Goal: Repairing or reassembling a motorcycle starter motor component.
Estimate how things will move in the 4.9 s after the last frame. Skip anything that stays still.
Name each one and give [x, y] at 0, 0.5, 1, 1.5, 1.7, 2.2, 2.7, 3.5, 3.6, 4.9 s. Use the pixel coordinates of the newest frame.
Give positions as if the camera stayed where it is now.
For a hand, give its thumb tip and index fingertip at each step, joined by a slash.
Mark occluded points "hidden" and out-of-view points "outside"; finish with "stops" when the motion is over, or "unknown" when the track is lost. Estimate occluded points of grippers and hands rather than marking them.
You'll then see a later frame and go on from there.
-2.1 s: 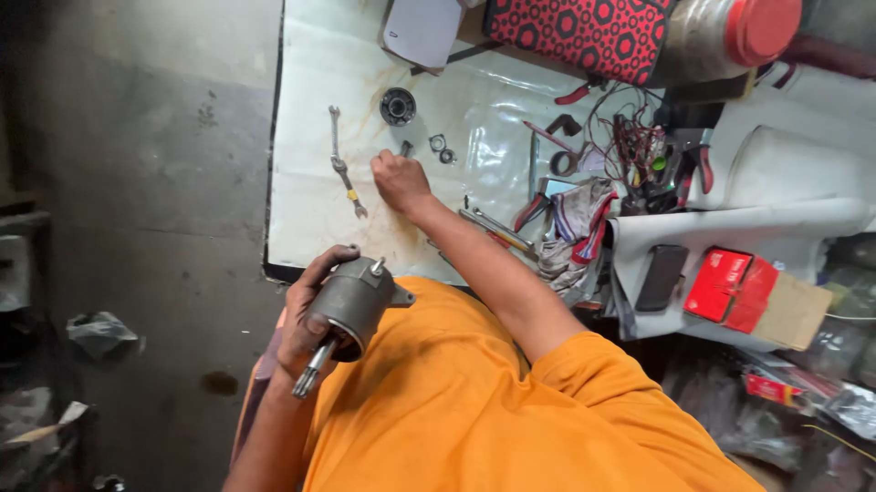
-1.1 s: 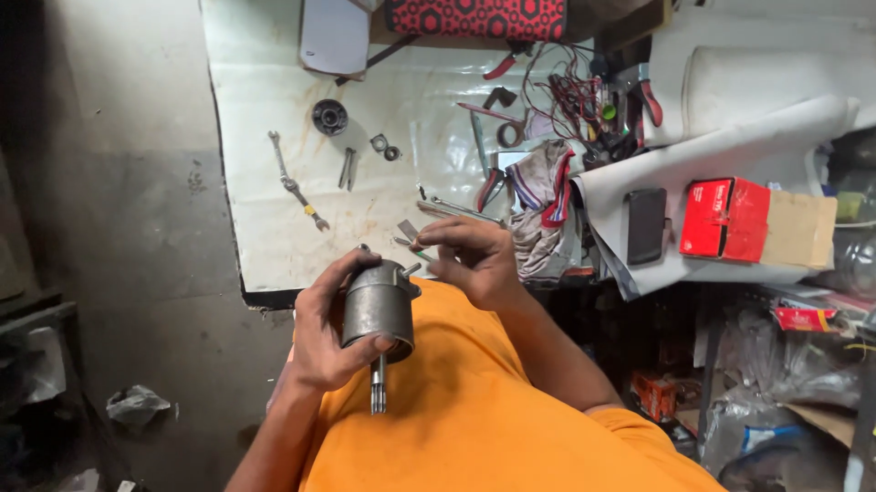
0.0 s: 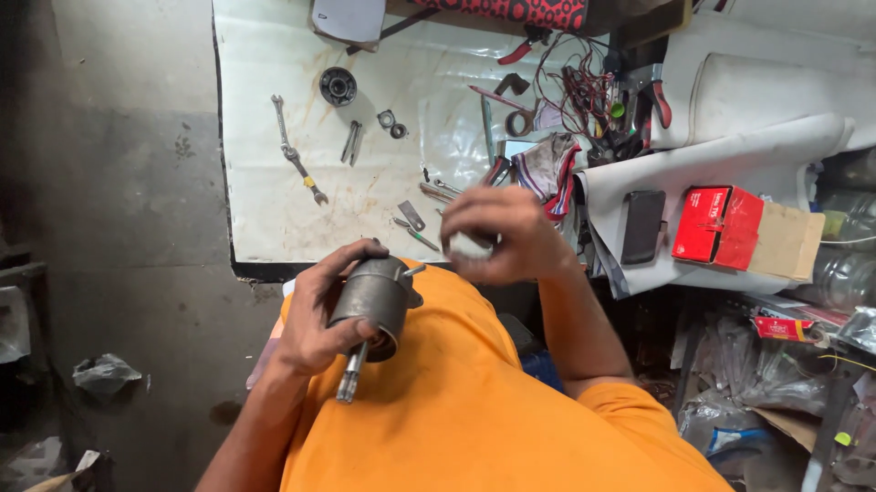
grey cylindrical starter motor: [370, 305] [352, 280] [359, 265] [377, 280] [377, 285] [372, 295] [372, 298] [364, 300] [359, 297] [364, 283]
small yellowish washer: hidden hidden hidden [424, 245] [426, 246] [418, 256] [410, 268] [398, 269] [393, 267] [395, 252]
left hand: [372, 328]/[380, 253] [328, 291]/[359, 232] [341, 277]/[366, 220] [377, 293]/[384, 232] [381, 301]/[385, 238] [378, 312]/[384, 245] [364, 316]/[386, 247] [343, 320]/[375, 245] [335, 318]/[369, 246] [362, 301]/[372, 233]
right hand: [443, 254]/[442, 235] [416, 162]/[420, 153] [442, 176]/[438, 169] [435, 242]/[428, 233] [436, 247]/[428, 243] [431, 254]/[427, 245] [418, 274]/[414, 257] [436, 170]/[438, 159] [436, 157]/[437, 149] [429, 245]/[414, 238]

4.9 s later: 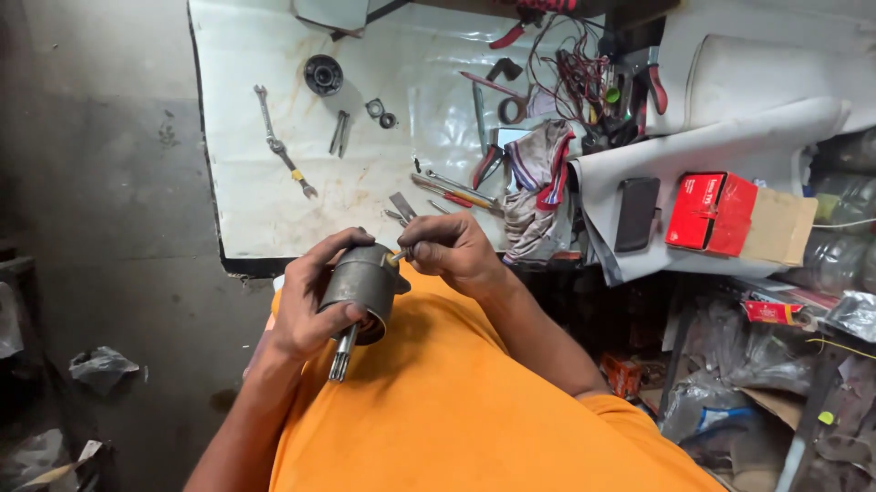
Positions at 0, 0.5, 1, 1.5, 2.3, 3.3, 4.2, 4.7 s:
grey cylindrical starter motor: [360, 291] [361, 310] [361, 284] [346, 304] [349, 325] [359, 334] stops
small silver hex nut: hidden hidden hidden hidden [452, 260] [417, 295] [417, 296] [410, 298]
small yellowish washer: [390, 260] [391, 278] hidden hidden hidden hidden hidden hidden
left hand: [358, 311]/[366, 239] [363, 332]/[365, 257] [332, 289]/[368, 237] [306, 322]/[361, 235] [368, 368]/[357, 260] [387, 379]/[372, 274] stops
right hand: [423, 250]/[408, 242] [411, 274]/[405, 260] [399, 299]/[393, 274] [482, 226]/[469, 211] [452, 267]/[464, 248] [403, 304]/[428, 283] [420, 303]/[427, 285] [413, 297]/[428, 291]

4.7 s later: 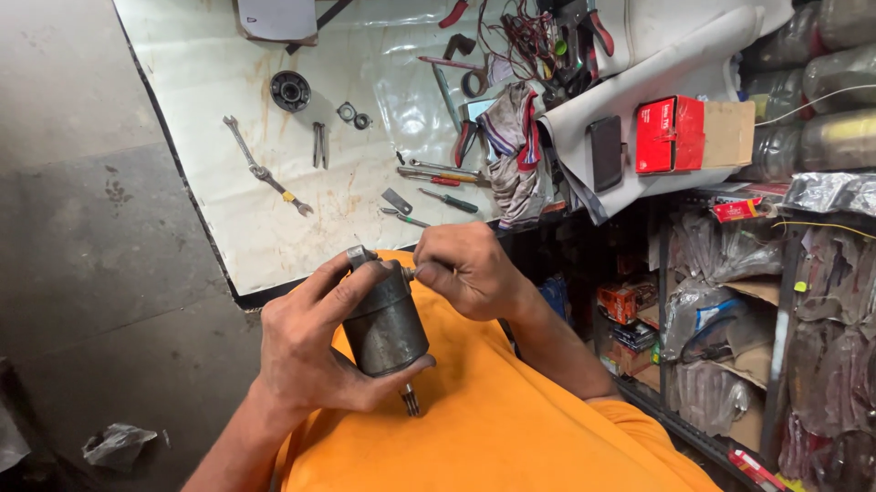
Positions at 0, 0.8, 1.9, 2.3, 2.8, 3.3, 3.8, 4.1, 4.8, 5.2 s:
grey cylindrical starter motor: [383, 320] [386, 320] [388, 320] [387, 321] [384, 316] [386, 315] [389, 304] stops

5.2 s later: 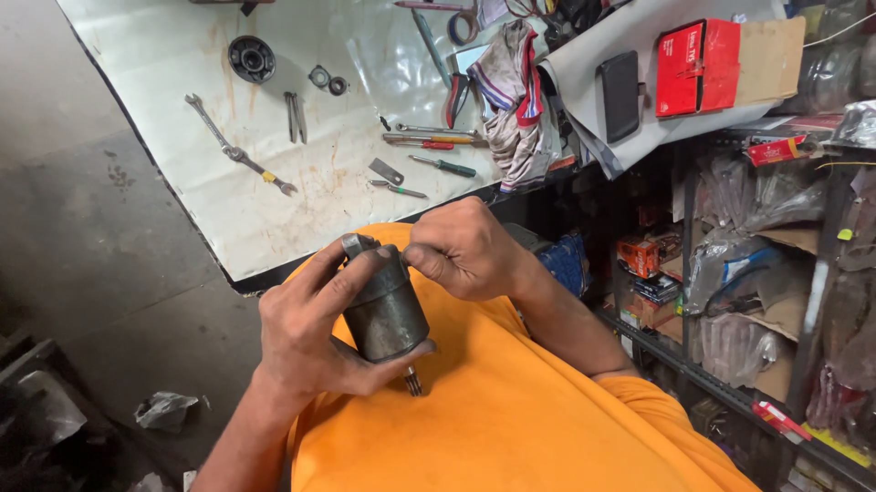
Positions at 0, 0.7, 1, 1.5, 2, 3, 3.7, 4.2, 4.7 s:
grey cylindrical starter motor: [383, 306] [380, 303] [376, 302] [368, 298] [365, 298] [354, 295] [353, 312] [349, 300] [351, 289]
left hand: [420, 337]/[373, 253] [419, 336]/[369, 251] [416, 332]/[367, 250] [407, 325]/[358, 245] [405, 326]/[355, 246] [391, 324]/[342, 242] [362, 340]/[363, 255] [305, 287]/[367, 250] [311, 261]/[368, 254]
right hand: [413, 261]/[426, 252] [405, 255]/[420, 255] [399, 254]/[414, 253] [393, 239]/[407, 245] [387, 250]/[397, 244] [375, 253]/[391, 245] [400, 282]/[387, 264] [395, 276]/[386, 256] [385, 266]/[389, 251]

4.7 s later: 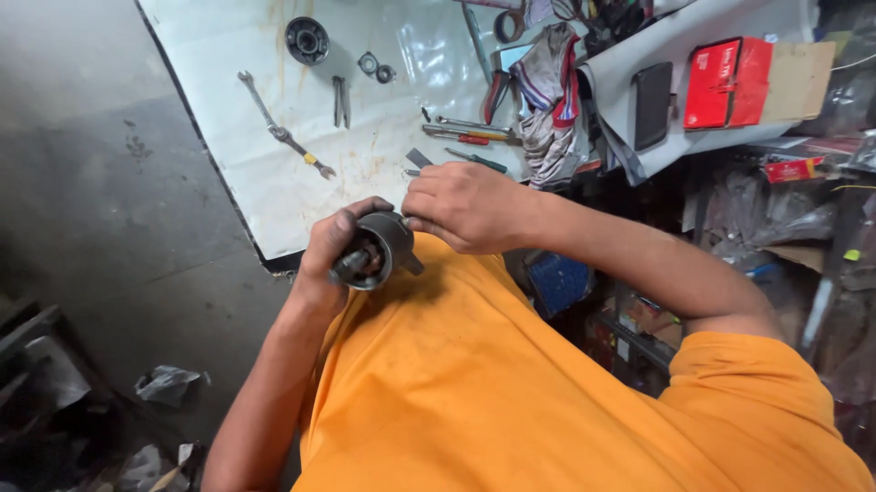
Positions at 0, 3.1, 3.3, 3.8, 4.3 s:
grey cylindrical starter motor: [376, 249] [351, 218] [325, 265] [341, 275] [335, 238]
left hand: [341, 213]/[394, 217] [238, 255]/[290, 192] [247, 268]/[317, 210] [272, 262]/[345, 220] [280, 223]/[328, 192]
right hand: [412, 229]/[417, 214] [390, 196]/[386, 153] [374, 210]/[361, 155] [401, 219]/[390, 165] [429, 174]/[421, 136]

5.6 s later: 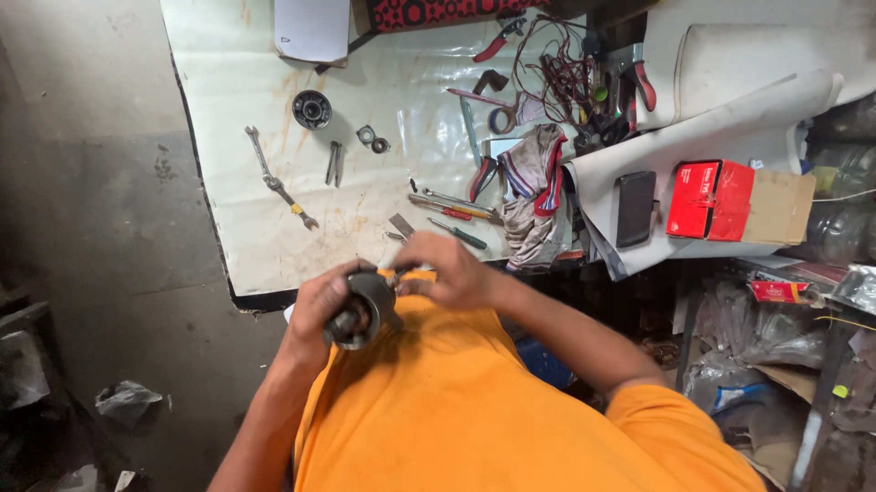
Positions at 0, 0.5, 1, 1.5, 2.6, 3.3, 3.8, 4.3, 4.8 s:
grey cylindrical starter motor: [363, 307] [318, 278] [323, 275] [352, 271] [374, 295] [380, 296] [383, 287] [361, 302] [328, 295]
round metal shaft washer: [379, 145] [379, 145] [370, 144] [425, 225] outside outside outside [349, 437] [240, 386]
left hand: [338, 282]/[373, 273] [276, 250]/[321, 249] [283, 248]/[325, 246] [324, 239]/[358, 256] [367, 274]/[359, 267] [362, 278]/[364, 272] [354, 265]/[371, 259] [332, 281]/[359, 268] [297, 276]/[321, 258]
right hand: [399, 290]/[392, 264] [378, 149]/[387, 131] [377, 156]/[384, 148] [426, 194]/[414, 187] [399, 327]/[387, 300] [384, 330]/[378, 300] [385, 322]/[376, 288] [438, 255]/[437, 225] [390, 164]/[394, 148]

